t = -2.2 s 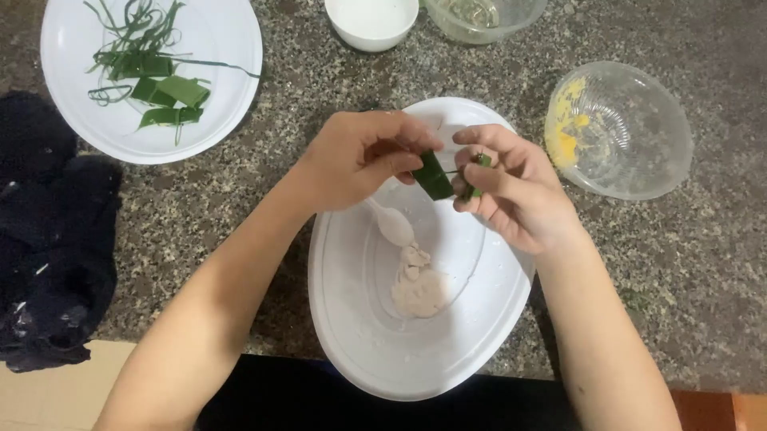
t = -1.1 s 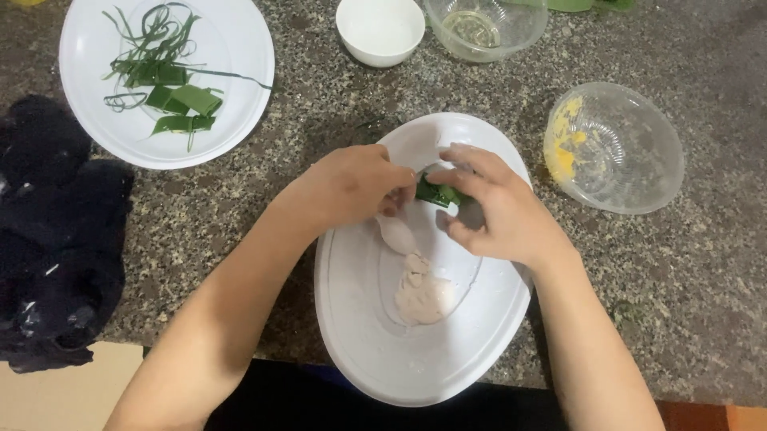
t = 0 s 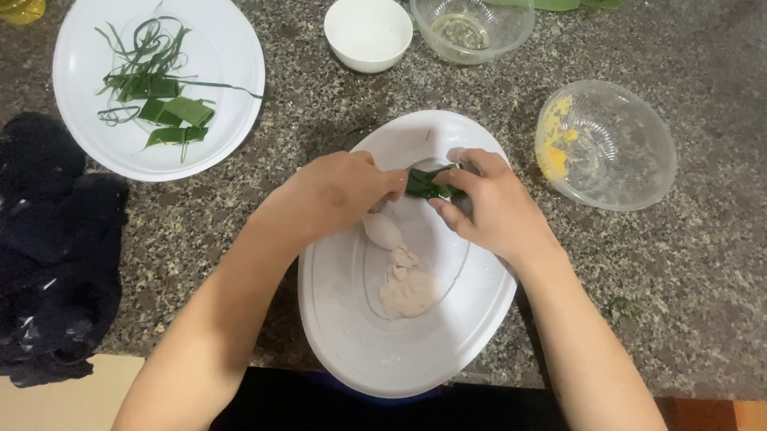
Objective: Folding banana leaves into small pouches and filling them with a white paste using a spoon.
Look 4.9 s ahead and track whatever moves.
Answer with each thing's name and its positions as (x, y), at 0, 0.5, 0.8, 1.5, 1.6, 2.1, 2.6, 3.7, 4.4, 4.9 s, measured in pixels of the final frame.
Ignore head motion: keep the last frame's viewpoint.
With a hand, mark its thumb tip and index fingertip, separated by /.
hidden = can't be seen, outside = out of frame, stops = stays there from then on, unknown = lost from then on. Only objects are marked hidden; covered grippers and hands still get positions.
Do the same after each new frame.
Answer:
small folded banana leaf pouch: (428, 183) (428, 181) (429, 181) (431, 180) (431, 179) (437, 177) (442, 183) (441, 193) (457, 201) (457, 201)
white plastic spoon: (380, 227) (380, 227) (380, 227) (380, 227) (380, 227) (380, 227) (380, 227) (386, 227) (437, 345) (413, 365)
left hand: (372, 204)/(384, 203) (375, 201)/(375, 198) (374, 201)/(374, 193) (398, 318)/(417, 281) (389, 338)/(422, 271) (409, 296)/(418, 265) (392, 290)/(411, 262) (341, 205)/(348, 199) (366, 289)/(362, 303) (334, 301)/(346, 291)
right hand: (436, 202)/(435, 180) (438, 203)/(437, 179) (436, 201)/(438, 176) (439, 199)/(441, 174) (439, 200)/(445, 170) (440, 197)/(447, 175) (444, 200)/(448, 181) (434, 209)/(424, 171) (425, 333)/(388, 257) (418, 320)/(383, 251)

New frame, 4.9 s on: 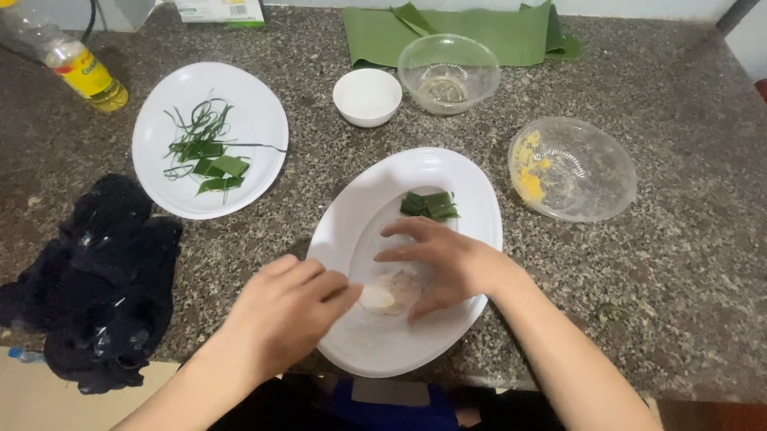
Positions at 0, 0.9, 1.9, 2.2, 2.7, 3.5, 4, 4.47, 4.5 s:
white plastic spoon: (373, 296) (364, 291) (354, 245) (355, 243) (355, 243) (369, 241) stops
left hand: (339, 302)/(348, 293) (339, 278)/(350, 274) (322, 255)/(339, 244) (324, 251)/(338, 244) (317, 253)/(335, 238) (382, 316)/(402, 276) (387, 328)/(380, 244) (395, 312)/(392, 258) (394, 311)/(392, 260)
right hand: (414, 323)/(380, 262) (402, 323)/(393, 296) (388, 332)/(385, 306) (391, 336)/(382, 307) (383, 344)/(373, 312) (404, 249)/(400, 246) (410, 241)/(405, 211) (412, 234)/(404, 210) (411, 235)/(404, 211)

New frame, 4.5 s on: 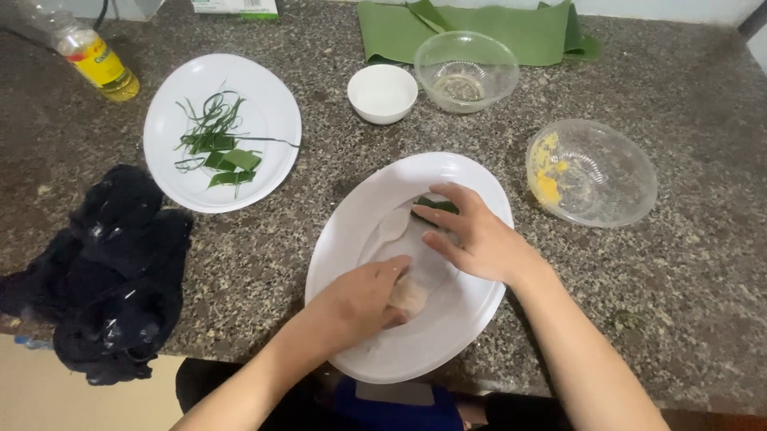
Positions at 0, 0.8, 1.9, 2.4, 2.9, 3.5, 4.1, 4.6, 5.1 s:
left hand: (406, 313)/(404, 261) (402, 305)/(422, 285) (374, 316)/(396, 277) (392, 291)/(397, 253) (367, 132)/(379, 112) (340, 133)/(347, 141) (291, 134)/(303, 125) (246, 156)/(233, 145) (247, 129)/(235, 119)
right hand: (426, 237)/(419, 211) (427, 239)/(415, 210) (428, 241)/(417, 210) (428, 229)/(419, 208) (460, 183)/(445, 150) (466, 180)/(463, 152) (475, 176)/(493, 143) (485, 182)/(479, 142) (464, 180)/(462, 155)

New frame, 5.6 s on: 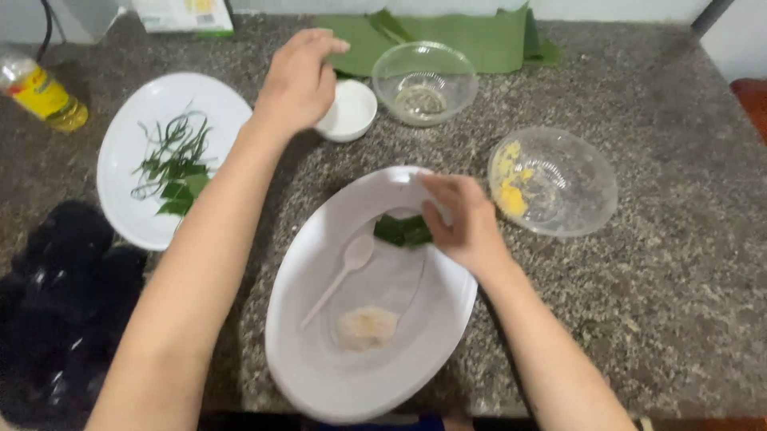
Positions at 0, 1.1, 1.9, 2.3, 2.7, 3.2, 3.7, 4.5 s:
large banana leaf sheet: (431, 40) (425, 38) (442, 38) (441, 40) (442, 40) (445, 40) (429, 42) (425, 53)
broad banana leaf strip: hidden hidden hidden hidden hidden hidden (613, 5) (631, 55)
left hand: (320, 65)/(344, 46) (509, 77)/(499, 79) (540, 66)/(543, 47) (513, 70)/(515, 53) (506, 50)/(516, 41) (522, 55)/(530, 55) (484, 34)/(480, 55) outside/(540, 26)
right hand: (427, 202)/(423, 177) (449, 195)/(447, 219) (553, 88)/(571, 66) (567, 49)/(568, 47) (560, 52)/(551, 58) (557, 57)/(561, 52) (631, 19)/(617, 0) (645, 26)/(667, 42)

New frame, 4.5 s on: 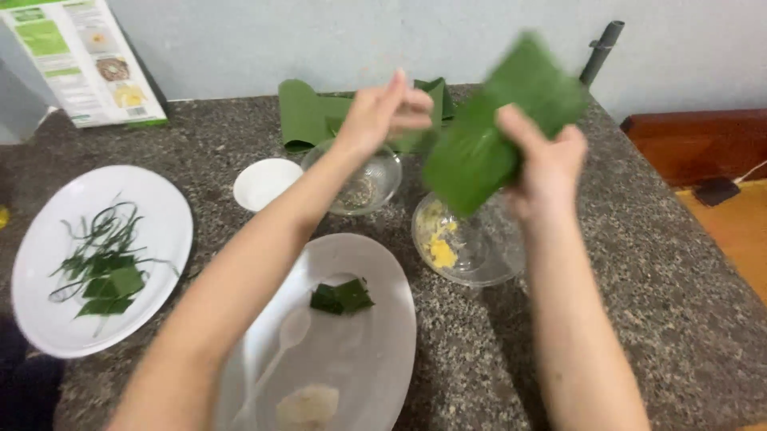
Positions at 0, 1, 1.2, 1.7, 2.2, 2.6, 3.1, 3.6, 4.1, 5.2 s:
broad banana leaf strip: (503, 126) (343, 270) (363, 286) (316, 287) (319, 274) (373, 330) (355, 255) (353, 254) (351, 246) (328, 261)
dark green banana leaf strip: hidden (261, 271) (222, 256) (241, 275) (260, 294) (275, 310) stops
light green banana leaf strip: hidden hidden hidden hidden hidden (191, 236) (276, 311) (290, 347) stops
left hand: (403, 75)/(432, 104) (260, 271)/(264, 259) (209, 255)/(210, 246) (313, 338)/(306, 305) (302, 295)/(277, 321) (194, 246)/(202, 235) (276, 321)/(297, 309) (320, 430)/(319, 401) (327, 389)/(317, 409) (304, 298)/(307, 290)
right hand: (502, 107)/(532, 111) (327, 308)/(333, 293) (348, 285)/(349, 268) (311, 296)/(321, 284) (327, 297)/(336, 302) (330, 331)/(343, 322) (402, 262)/(366, 247) (355, 267)/(356, 243) (347, 268)/(348, 250) (330, 281)/(328, 266)

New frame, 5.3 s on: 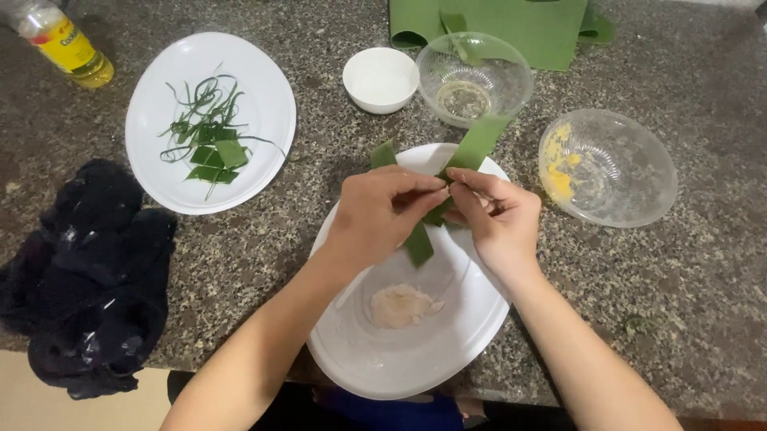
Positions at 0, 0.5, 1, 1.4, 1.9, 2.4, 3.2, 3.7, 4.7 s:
broad banana leaf strip: (465, 162) (457, 180) (457, 183) (462, 186) (466, 182) (467, 169) (456, 175) (453, 182) (448, 197)
left hand: (440, 195)/(443, 184) (444, 196)/(448, 192) (451, 201)/(436, 191) (447, 228)/(434, 198) (420, 312)/(421, 299) (427, 293)/(432, 290) (440, 200)/(431, 188) (452, 212)/(431, 186) (453, 206)/(441, 185)
right hand: (455, 189)/(455, 173) (462, 184)/(468, 170) (456, 188)/(464, 174) (466, 185)/(480, 168) (471, 170)/(481, 156) (457, 189)/(467, 164) (452, 197)/(454, 174) (452, 200)/(459, 176) (450, 194)/(461, 175)

